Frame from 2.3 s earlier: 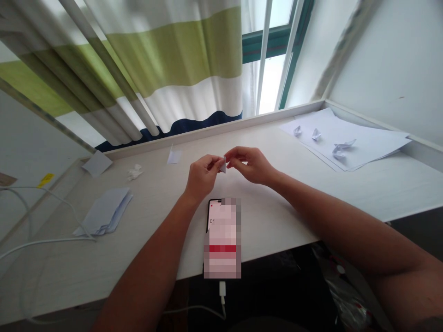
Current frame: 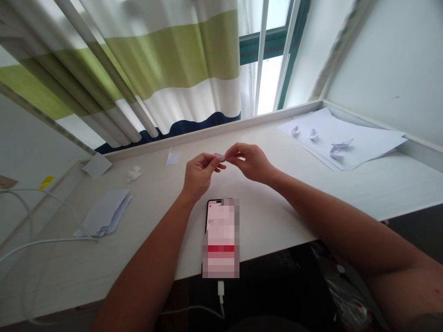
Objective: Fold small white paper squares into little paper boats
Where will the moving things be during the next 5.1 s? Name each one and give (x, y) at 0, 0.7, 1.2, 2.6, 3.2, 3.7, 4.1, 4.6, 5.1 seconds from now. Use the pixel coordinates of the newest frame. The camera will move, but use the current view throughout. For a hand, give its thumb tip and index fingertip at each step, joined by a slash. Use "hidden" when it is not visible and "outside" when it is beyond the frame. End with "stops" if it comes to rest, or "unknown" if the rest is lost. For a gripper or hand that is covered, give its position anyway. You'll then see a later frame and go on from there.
left hand: (225, 156)/(221, 159) (224, 156)/(213, 155) (231, 165)/(222, 159) (227, 160)/(216, 154) (221, 154)/(217, 158) (228, 160)/(214, 160) stops
right hand: (225, 158)/(227, 160) (221, 156)/(226, 163) (219, 159)/(225, 162) (219, 160)/(223, 160) (222, 155)/(226, 160) (226, 147)/(231, 151) (224, 154)/(225, 154) (221, 161)/(226, 161) (222, 160)/(226, 157)

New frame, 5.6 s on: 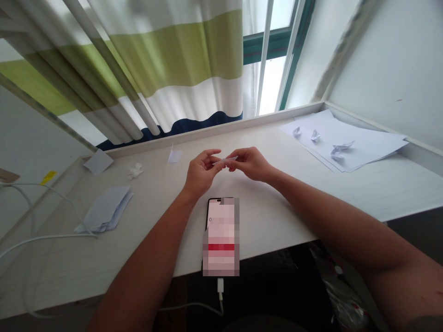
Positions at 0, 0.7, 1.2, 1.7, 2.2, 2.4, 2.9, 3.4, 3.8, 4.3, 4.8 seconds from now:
small white paper boat: (226, 161) (222, 167) (230, 154) (229, 159) (228, 162) (229, 165) (232, 160) (285, 144) (306, 136) (300, 138) (300, 138)
left hand: (231, 163)/(222, 152) (231, 169)/(223, 174) (229, 161)/(230, 163) (231, 164)/(229, 160) (227, 164)/(227, 161) (228, 165)/(230, 164) (237, 155)/(236, 156) (291, 141)/(291, 143) (306, 135)/(308, 135) (298, 130)/(298, 131) (141, 189)/(141, 188)
right hand: (222, 164)/(225, 165) (221, 169)/(226, 170) (223, 157)/(226, 157) (229, 163)/(222, 158) (228, 163)/(223, 157) (228, 162)/(222, 153) (234, 158)/(226, 150) (292, 142)/(289, 141) (318, 133)/(315, 135) (314, 131)/(311, 128) (174, 176)/(173, 177)

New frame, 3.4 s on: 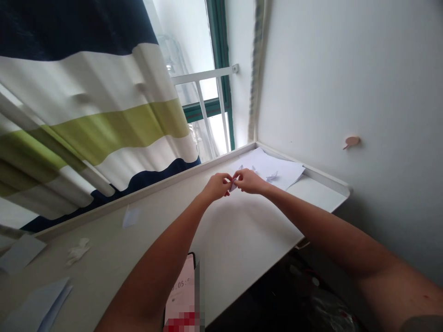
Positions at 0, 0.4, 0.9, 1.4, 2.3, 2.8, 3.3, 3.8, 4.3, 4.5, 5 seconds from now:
small white paper boat: (232, 184) (248, 172) stops
small white paper square: (131, 217) (131, 217) (131, 217) (131, 217) (131, 217) (147, 223) (181, 213) (182, 213) (181, 211) stops
left hand: (233, 184)/(234, 185) (246, 174)/(247, 174) (240, 171)/(240, 171) (82, 280)/(81, 280) outside (92, 282)/(98, 265) (176, 211)/(174, 211) (179, 216)/(178, 219) (175, 212)/(179, 218) (172, 208)/(178, 218) (173, 213)/(176, 219)
right hand: (234, 184)/(232, 184) (253, 171)/(252, 172) (251, 169)/(249, 166) (126, 250)/(125, 250) outside/(35, 326) (136, 233)/(143, 228) (177, 201)/(182, 210) (174, 210)/(184, 211) (173, 212)/(184, 213) (172, 211)/(183, 215) (170, 218)/(182, 219)

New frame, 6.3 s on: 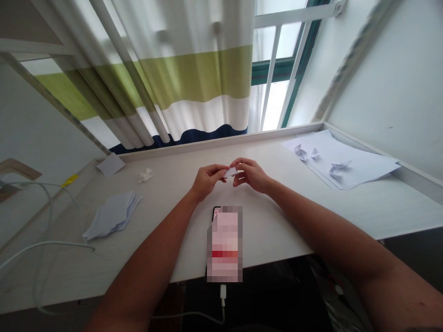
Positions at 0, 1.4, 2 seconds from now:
left hand: (228, 170)/(229, 168) (232, 168)/(228, 177) (225, 164)/(221, 166)
right hand: (232, 167)/(232, 167) (228, 166)/(231, 172) (226, 176)/(222, 169)

